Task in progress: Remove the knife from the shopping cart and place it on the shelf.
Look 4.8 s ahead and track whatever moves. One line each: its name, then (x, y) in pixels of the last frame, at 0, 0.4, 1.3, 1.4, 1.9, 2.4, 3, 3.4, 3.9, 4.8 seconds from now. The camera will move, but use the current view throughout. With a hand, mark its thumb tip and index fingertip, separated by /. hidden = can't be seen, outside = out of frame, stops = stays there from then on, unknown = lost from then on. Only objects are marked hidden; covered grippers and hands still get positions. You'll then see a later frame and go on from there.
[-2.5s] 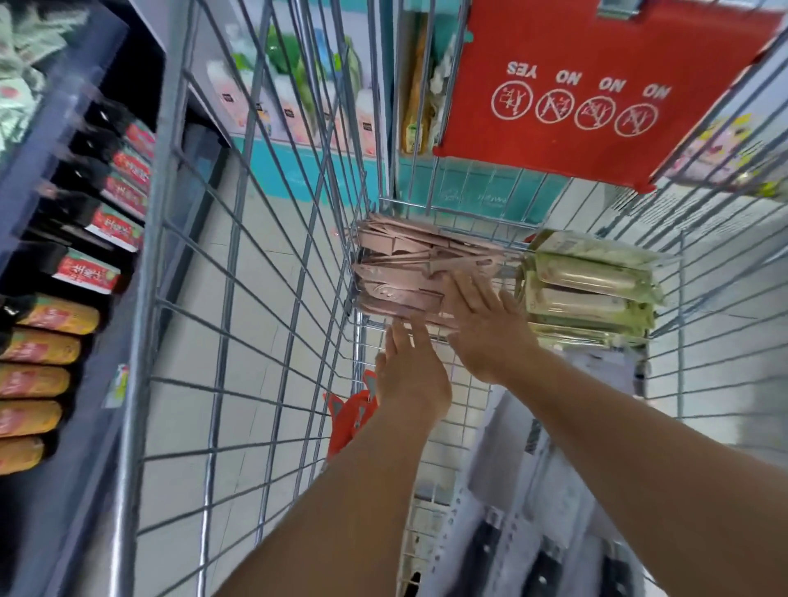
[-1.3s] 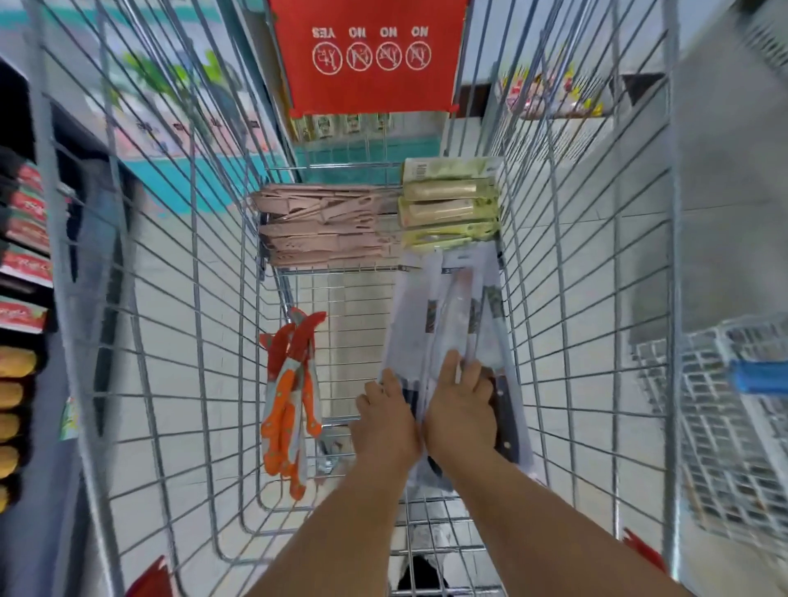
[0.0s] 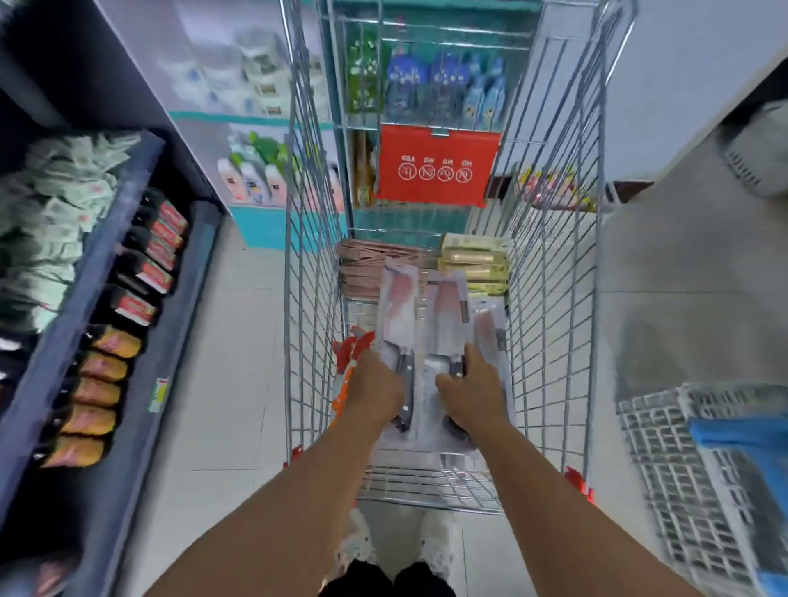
packaged black-handled kitchen knife: (396, 342) (361, 243) hidden hidden hidden hidden hidden hidden hidden hidden
packaged black-handled kitchen knife: (446, 354) (434, 236) hidden hidden hidden hidden hidden hidden hidden hidden
left hand: (393, 369)/(375, 357) (326, 291)/(327, 279) unknown
right hand: (445, 379)/(454, 369) (433, 272)/(439, 249) unknown

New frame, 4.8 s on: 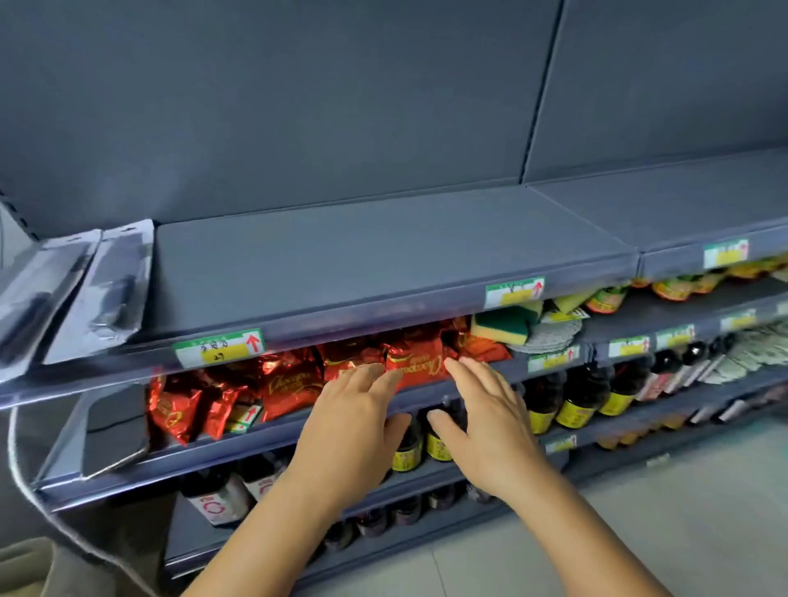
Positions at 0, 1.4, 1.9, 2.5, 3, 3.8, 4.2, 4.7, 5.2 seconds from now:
left hand: (412, 405)/(406, 354) outside outside outside outside outside outside outside outside
right hand: (431, 399)/(449, 344) outside outside outside outside outside outside outside outside

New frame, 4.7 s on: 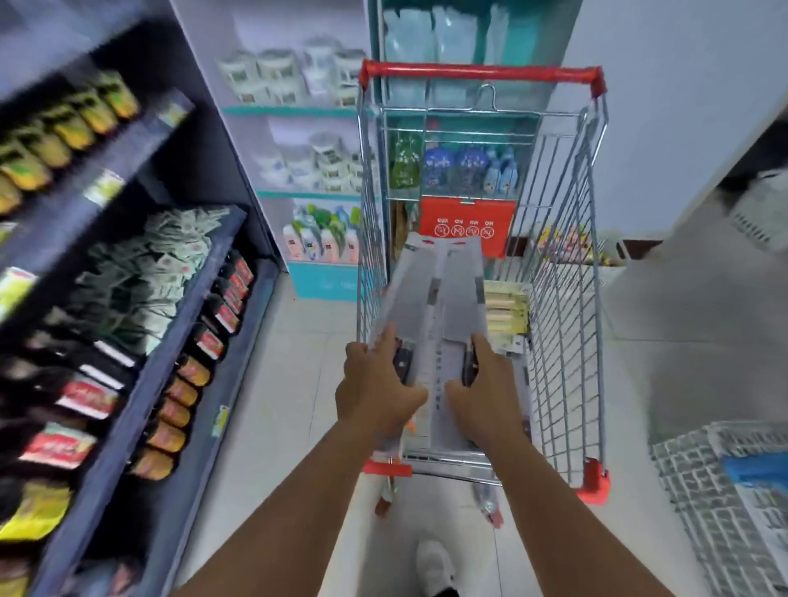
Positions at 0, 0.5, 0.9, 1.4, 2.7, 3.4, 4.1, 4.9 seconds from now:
packaged black-handled kitchen knife: (408, 332) (157, 264) outside hidden hidden hidden hidden hidden
packaged black-handled kitchen knife: (459, 338) (254, 245) outside hidden hidden hidden hidden hidden
left hand: (428, 381)/(394, 324) (225, 341)/(139, 261) outside unknown
right hand: (450, 380)/(467, 333) (283, 311)/(285, 233) outside unknown

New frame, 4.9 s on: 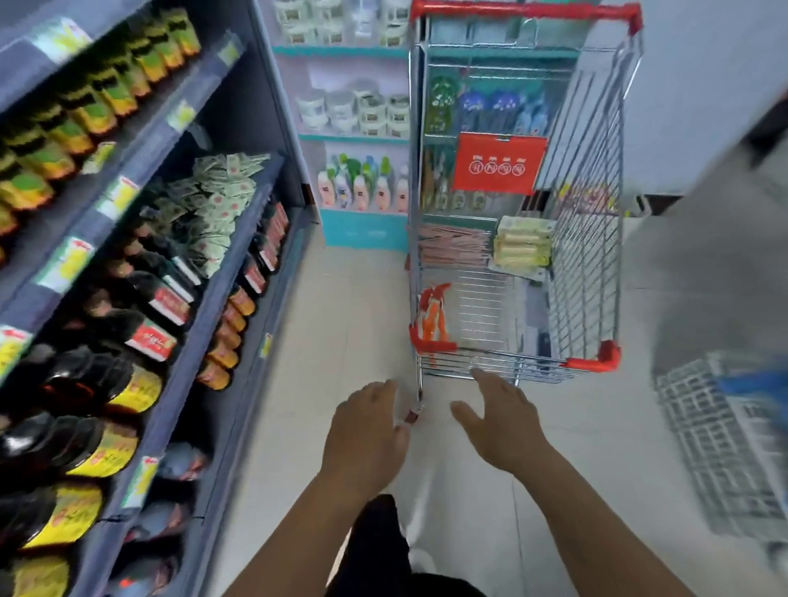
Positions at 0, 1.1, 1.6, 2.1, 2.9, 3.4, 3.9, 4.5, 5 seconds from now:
packaged black-handled kitchen knife: (534, 318) (534, 318) (536, 329) (511, 327) (504, 327) (502, 327) (497, 318) (497, 241) (398, 185)
orange curved peeler knife: (433, 310) (433, 310) (427, 318) (441, 321) (434, 320) (434, 320) (440, 307) (437, 219) (299, 180)
left hand: (407, 411)/(398, 367) (464, 298)/(454, 274) (449, 322)/(434, 302) (449, 315)/(428, 307) (446, 316)/(426, 313) (450, 319)/(435, 319) (449, 302)/(440, 301) (447, 217)/(438, 202) (323, 191)/(302, 179)
right hand: (453, 396)/(472, 364) (513, 304)/(535, 293) (520, 336)/(544, 326) (485, 333)/(510, 331) (490, 332)/(516, 317) (490, 329)/(513, 320) (492, 311)/(503, 306) (493, 244)/(505, 217) (398, 187)/(404, 137)

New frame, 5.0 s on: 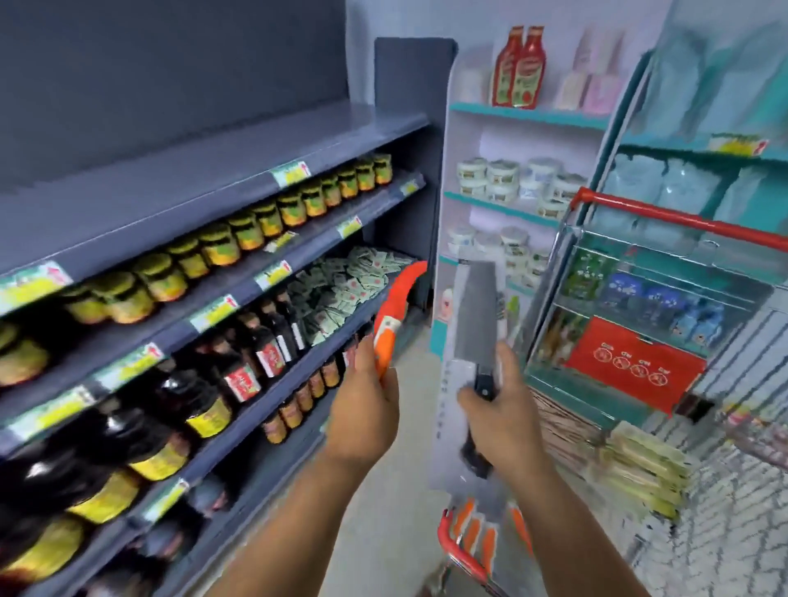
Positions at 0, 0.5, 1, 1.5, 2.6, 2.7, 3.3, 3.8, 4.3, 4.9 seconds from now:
packaged black-handled kitchen knife: (472, 375) (80, 393) outside outside outside outside outside outside outside hidden
orange curved peeler knife: (389, 326) outside outside hidden hidden hidden outside outside outside hidden
left hand: (388, 363)/(377, 343) outside outside unknown
right hand: (463, 385)/(492, 337) (75, 410)/(116, 321) outside unknown

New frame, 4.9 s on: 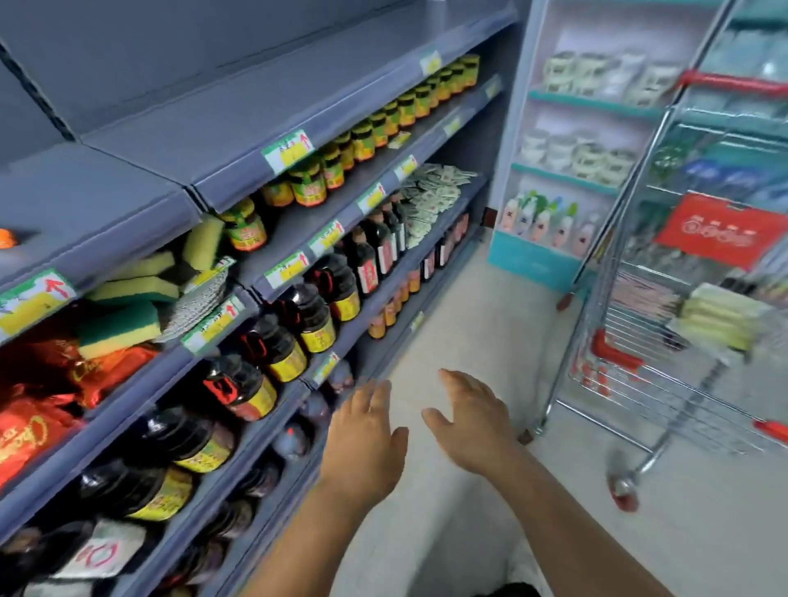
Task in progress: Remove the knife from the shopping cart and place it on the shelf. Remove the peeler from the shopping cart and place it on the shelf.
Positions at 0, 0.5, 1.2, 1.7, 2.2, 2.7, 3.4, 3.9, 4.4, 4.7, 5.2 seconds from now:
bunch of orange-handled peelers: hidden (590, 348) (590, 348) (590, 348) (586, 353) (587, 362) (606, 334) (623, 247) (469, 190) (313, 187) (61, 145)
bunch of orange-handled peelers: hidden (617, 358) (617, 358) (617, 358) (612, 354) (611, 361) (651, 331) (673, 243) (521, 172) (384, 154) (172, 126)
left hand: (408, 415)/(386, 367) (629, 399)/(609, 359) (678, 319)/(672, 298) (628, 356)/(622, 319) (607, 360)/(588, 337) (608, 378)/(584, 346) (630, 344)/(607, 329) (660, 254)/(635, 231) (510, 205)/(509, 177) (363, 196)/(314, 163) (114, 164)/(27, 109)
right hand: (426, 400)/(441, 361) (649, 396)/(656, 373) (696, 327)/(713, 312) (638, 353)/(655, 329) (605, 368)/(616, 350) (625, 377)/(628, 354) (659, 338)/(668, 320) (686, 249)/(694, 225) (538, 196)/(542, 155) (397, 181)/(397, 123) (190, 157)/(177, 102)

